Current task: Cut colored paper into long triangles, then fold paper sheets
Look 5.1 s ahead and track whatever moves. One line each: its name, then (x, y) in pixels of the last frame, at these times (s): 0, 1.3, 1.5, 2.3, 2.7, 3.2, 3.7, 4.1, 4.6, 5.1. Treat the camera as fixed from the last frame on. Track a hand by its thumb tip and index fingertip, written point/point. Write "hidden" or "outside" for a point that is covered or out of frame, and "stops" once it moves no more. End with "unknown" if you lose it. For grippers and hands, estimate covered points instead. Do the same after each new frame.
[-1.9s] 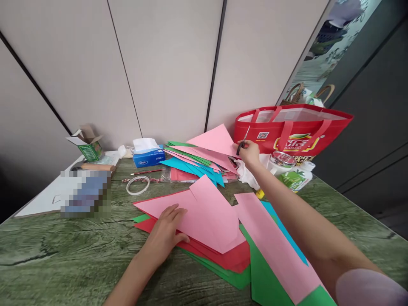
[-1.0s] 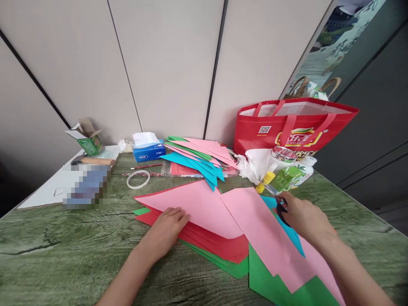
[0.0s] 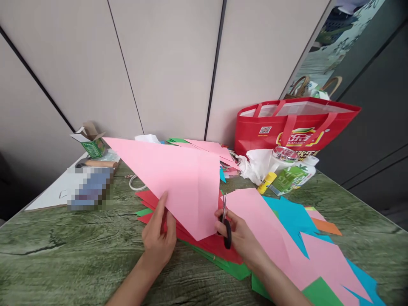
black-handled scissors: (225, 223) (203, 241) (202, 241) (205, 240) stops
pointed pink paper sheet: (178, 180) (180, 181) (182, 186) (185, 183) (185, 183) (183, 183) (181, 186) (180, 186) (180, 184) (182, 188)
left hand: (169, 215)/(164, 195) (177, 200)/(176, 198) (179, 201)/(178, 199) (181, 204)/(181, 202) (181, 205)/(182, 205) (181, 204)/(180, 202) (181, 204)/(182, 206) (182, 204)/(181, 205) (182, 204)/(182, 205) (185, 210)/(187, 210)
right hand: (214, 221)/(218, 217) (196, 263)/(189, 241) (195, 262)/(189, 240) (199, 258)/(194, 240) (198, 258)/(194, 240) (197, 258)/(195, 243) (195, 258)/(195, 243) (194, 258)/(196, 245) (194, 252)/(195, 245) (196, 257)/(194, 239)

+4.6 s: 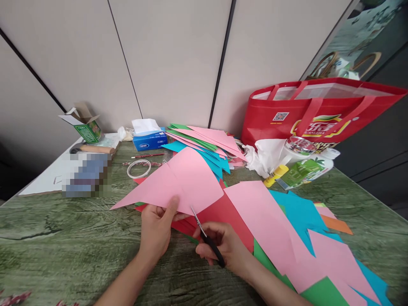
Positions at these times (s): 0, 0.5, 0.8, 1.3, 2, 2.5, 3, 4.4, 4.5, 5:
pointed pink paper sheet: (177, 184) (180, 189) (180, 187) (180, 187) (181, 186) (171, 176) (173, 178) (173, 176) (172, 175) (145, 173)
left hand: (181, 198)/(181, 199) (184, 205)/(187, 203) (185, 204)/(187, 201) (185, 203)/(186, 200) (185, 203)/(185, 198) (185, 200)/(180, 196) (189, 209)/(187, 210) (186, 206)/(184, 203) (182, 202)/(177, 193) (174, 195)/(163, 178)
right hand: (193, 250)/(195, 241) (195, 256)/(193, 235) (194, 257)/(195, 236) (193, 250)/(196, 239) (194, 245)/(196, 240) (194, 250)/(195, 236) (196, 248)/(195, 228) (195, 245)/(202, 233) (195, 244)/(205, 234) (199, 245)/(211, 231)

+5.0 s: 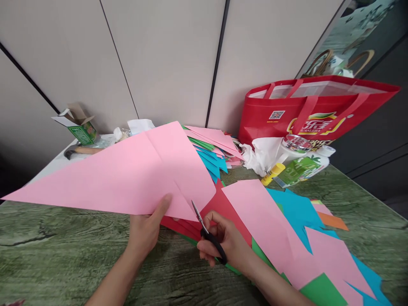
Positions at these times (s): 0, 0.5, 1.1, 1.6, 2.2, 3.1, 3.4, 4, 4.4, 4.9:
pointed pink paper sheet: (140, 174) (157, 173) (162, 178) (169, 183) (169, 184) (168, 184) (168, 183) (168, 183) (168, 183) (155, 182)
left hand: (170, 196)/(159, 179) (173, 196)/(162, 178) (178, 202)/(173, 193) (185, 210)/(182, 206) (185, 211)/(182, 208) (186, 213)/(183, 207) (188, 212)/(188, 214) (189, 212)/(189, 222) (187, 211)/(188, 221) (182, 206)/(182, 216)
right hand: (196, 246)/(208, 232) (200, 257)/(191, 216) (198, 258)/(193, 228) (199, 257)/(196, 233) (198, 258)/(197, 235) (201, 258)/(196, 233) (198, 251)/(196, 232) (197, 256)/(200, 234) (196, 251)/(199, 235) (198, 250)/(200, 227)

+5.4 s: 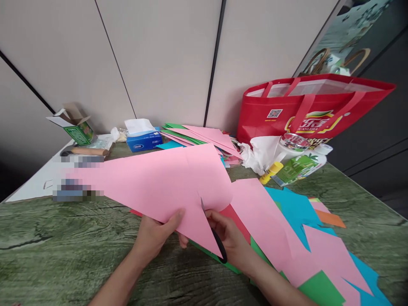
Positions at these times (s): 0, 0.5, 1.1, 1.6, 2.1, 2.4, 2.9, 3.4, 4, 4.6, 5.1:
black-handled scissors: (215, 234) (215, 234) (214, 234) (215, 234) (215, 234) (215, 234) (217, 233) (217, 232) (217, 230) (217, 227) (218, 226)
pointed pink paper sheet: (166, 187) (166, 187) (166, 187) (166, 187) (167, 187) (166, 187) (169, 188) (170, 188) (170, 187) (174, 191) (175, 192)
left hand: (186, 212)/(186, 226) (187, 213)/(186, 228) (188, 214)/(186, 235) (188, 215)/(185, 236) (188, 215)/(186, 234) (188, 215)/(186, 237) (192, 218)/(189, 241) (193, 218)/(191, 244) (191, 216)/(190, 233) (188, 213)/(186, 225) (189, 213)/(187, 227)
right hand: (199, 247)/(195, 225) (199, 251)/(199, 230) (198, 249)/(196, 225) (199, 248)/(198, 229) (197, 251)/(200, 232) (198, 248)/(199, 231) (199, 245)/(199, 226) (202, 242)/(198, 225) (199, 243)/(201, 229) (197, 236)/(200, 216) (198, 235)/(201, 218)

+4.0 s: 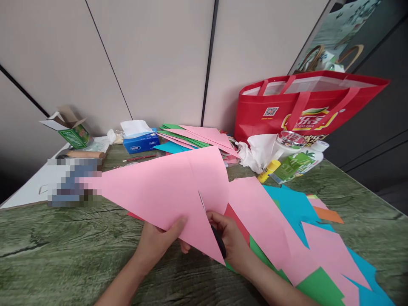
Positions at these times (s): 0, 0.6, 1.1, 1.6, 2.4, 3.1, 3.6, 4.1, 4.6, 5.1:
black-handled scissors: (215, 231) (215, 228) (215, 227) (215, 226) (216, 226) (217, 223) (216, 224) (216, 221) (220, 222) (220, 219)
pointed pink paper sheet: (167, 189) (171, 193) (172, 193) (172, 193) (173, 195) (173, 193) (175, 198) (175, 198) (179, 201) (179, 201)
left hand: (188, 218)/(187, 234) (185, 215)/(183, 227) (186, 215)/(185, 229) (187, 216)/(186, 229) (187, 217)/(186, 234) (177, 207)/(173, 199) (180, 211)/(175, 200) (180, 211)/(176, 203) (178, 208)/(171, 196) (179, 208)/(170, 197)
right hand: (196, 245)/(199, 230) (195, 238)/(197, 217) (195, 237)/(198, 220) (195, 240)/(197, 219) (195, 239)/(196, 221) (196, 236)/(197, 216) (197, 234)/(198, 214) (198, 233)/(198, 219) (200, 230)/(201, 211) (200, 229)/(201, 213)

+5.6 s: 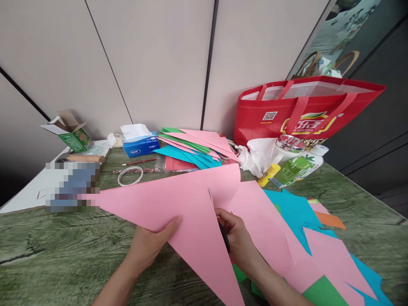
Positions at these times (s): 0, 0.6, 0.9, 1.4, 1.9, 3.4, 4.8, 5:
black-handled scissors: (219, 224) (223, 226) (222, 222) (225, 222) (224, 221) (226, 207) (225, 216) (220, 216)
pointed pink paper sheet: (178, 207) (181, 212) (180, 211) (184, 215) (183, 215) (148, 188) (197, 138) (197, 138)
pink paper strip: hidden hidden hidden hidden hidden (218, 221) (264, 215) (264, 215)
red paper sheet: (179, 177) (179, 177) (179, 177) (179, 177) (179, 177) (179, 177) hidden (184, 197)
left hand: (179, 215)/(172, 204) (182, 218)/(176, 208) (182, 219)/(177, 209) (186, 223)/(180, 216) (186, 223)/(181, 215) (157, 194)/(154, 195) unknown
right hand: (202, 235)/(202, 220) (202, 233)/(205, 217) (203, 234)/(206, 220) (205, 230)/(209, 214) (206, 229)/(209, 216) (222, 207)/(225, 195) (219, 220)/(218, 211) (213, 221)/(213, 209)

